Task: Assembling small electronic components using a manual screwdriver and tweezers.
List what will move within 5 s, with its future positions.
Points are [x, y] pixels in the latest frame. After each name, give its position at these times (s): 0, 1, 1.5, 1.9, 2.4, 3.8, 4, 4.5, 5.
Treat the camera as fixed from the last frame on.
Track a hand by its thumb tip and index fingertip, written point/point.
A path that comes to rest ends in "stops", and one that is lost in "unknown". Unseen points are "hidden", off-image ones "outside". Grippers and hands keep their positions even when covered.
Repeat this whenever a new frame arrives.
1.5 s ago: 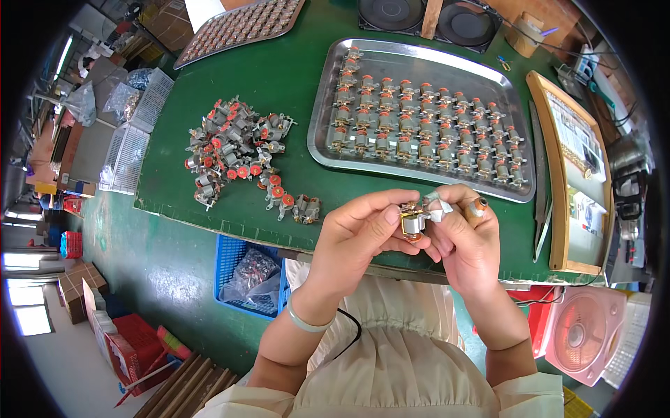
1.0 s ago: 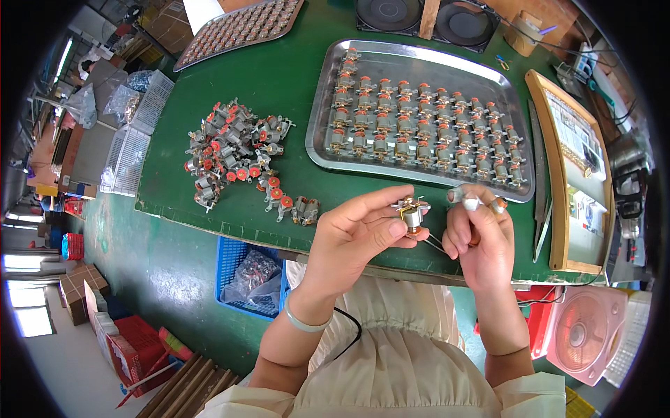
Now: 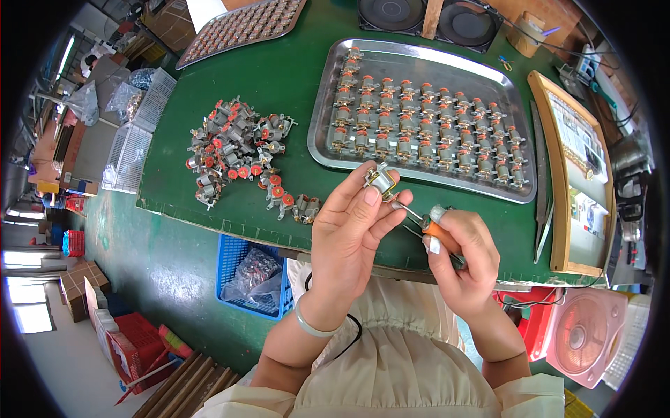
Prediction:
small metal meter movement with orange cap: [381, 182] [406, 205] [412, 206] [413, 206] [415, 194] [414, 194] [419, 197] [422, 200] [433, 207]
orange-handled screwdriver: [438, 234] [448, 236] [459, 241] [472, 240] [479, 255] [482, 246] [482, 257] [484, 258] [494, 225]
pointed steel tweezers: [414, 230] [414, 230] [414, 230] [414, 230] [414, 230] [455, 220] [454, 223] [450, 229] [468, 254]
gray wrapped socket tool: hidden hidden hidden hidden [450, 225] hidden hidden [472, 216] [472, 216]
left hand: [369, 190]/[372, 160] [389, 208]/[390, 193] [393, 211]/[393, 196] [394, 207]/[398, 192] [395, 191]/[403, 183] [402, 197]/[404, 190] [405, 206]/[406, 197] [415, 222]/[408, 198] [423, 228]/[416, 205]
right hand: [434, 238]/[440, 215] [417, 228]/[424, 205] [422, 233]/[433, 209] [434, 236]/[451, 200] [450, 236]/[467, 217] [457, 247]/[463, 226] [460, 238]/[463, 217] [457, 250]/[456, 229] [475, 247]/[451, 249]

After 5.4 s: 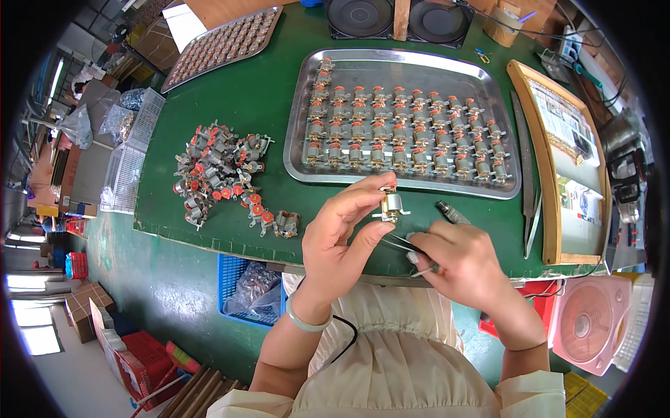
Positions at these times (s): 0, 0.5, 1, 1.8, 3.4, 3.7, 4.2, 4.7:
small metal meter movement with orange cap: [392, 205] [446, 173] [490, 111] stops
pointed steel tweezers: [403, 245] [435, 250] stops
left hand: [388, 225]/[379, 194] [413, 226]/[391, 175] [386, 222]/[382, 203] [383, 222]/[384, 209] [377, 219]/[378, 207] stops
right hand: [425, 254]/[420, 243] [471, 193]/[471, 172] [505, 116]/[499, 107] [551, 104]/[549, 94] [560, 126]/[575, 134] [558, 128]/[572, 131] [569, 136]/[576, 144] [577, 137]/[584, 145]

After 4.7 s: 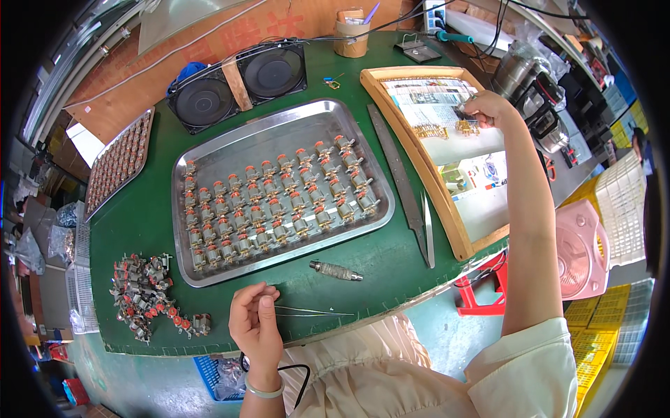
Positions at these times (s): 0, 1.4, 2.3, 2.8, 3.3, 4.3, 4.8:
orange-handled screwdriver: hidden [246, 240] hidden hidden [466, 109] [343, 184] [275, 236]
large bunch of brass coil frames: [467, 127] [254, 285] [241, 286] stops
small bunch of brass coil frames: [430, 132] [430, 132] [430, 132] [430, 132] [450, 140] [319, 263] [293, 282]
right hand: [462, 107]/[472, 110] [237, 258]/[247, 256] [352, 274]/[359, 260] [447, 127]/[445, 115] [458, 120]/[458, 118] [323, 218]/[323, 215] [269, 262]/[281, 253]

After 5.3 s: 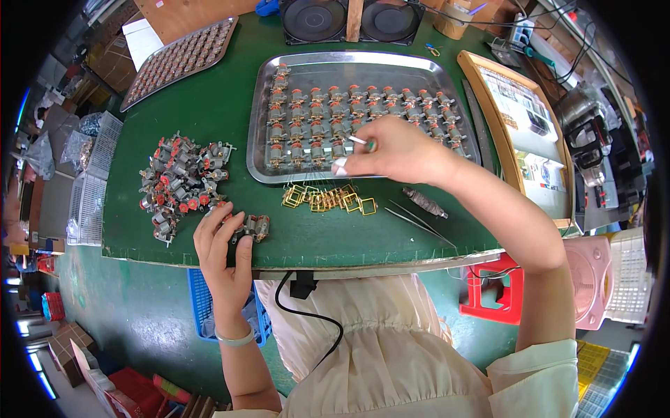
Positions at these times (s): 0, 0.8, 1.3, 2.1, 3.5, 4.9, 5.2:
orange-handled screwdriver: [368, 144] [354, 232] [421, 185] [430, 192] [445, 205] [491, 202] [497, 196]
rectangular brass coil frame: hidden hidden [363, 191] [368, 199] [379, 196] [423, 208] [429, 185]
left hand: [247, 236]/[242, 217] [251, 234]/[243, 216] [250, 237]/[247, 217] [367, 229]/[345, 206] [374, 222]/[352, 214] unknown
right hand: [348, 173]/[363, 162] [362, 214]/[337, 189] [393, 193]/[381, 135] [395, 204]/[387, 146] [400, 204]/[414, 136] [437, 202]/[431, 134] [454, 197]/[458, 128]

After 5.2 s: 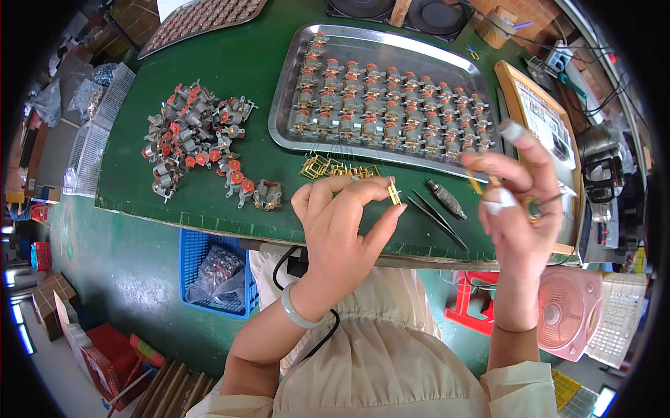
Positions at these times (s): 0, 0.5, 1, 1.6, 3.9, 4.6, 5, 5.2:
orange-handled screwdriver: [532, 208] [474, 212] [427, 216] [447, 235] [486, 255] [480, 265] stops
pointed steel tweezers: [439, 219] [439, 219] [434, 213] [429, 208] [455, 217] [444, 232] stops
rectangular brass coil frame: [394, 193] [395, 198] [385, 199] [390, 198] [399, 204] [402, 206] stops
rectangular brass coil frame: [481, 181] [431, 184] [405, 191] stops
left hand: [392, 209]/[381, 195] [392, 211]/[386, 189] [383, 212]/[377, 189] [386, 212]/[380, 189] [392, 213]/[393, 195] [395, 215]/[396, 197] [395, 215]/[398, 199] [398, 216]/[401, 201]
right hand: [492, 199]/[506, 132] [442, 199]/[458, 150] [418, 203]/[415, 168] [446, 231]/[450, 216] [464, 234]/[465, 219] [454, 252]/[454, 233] stops

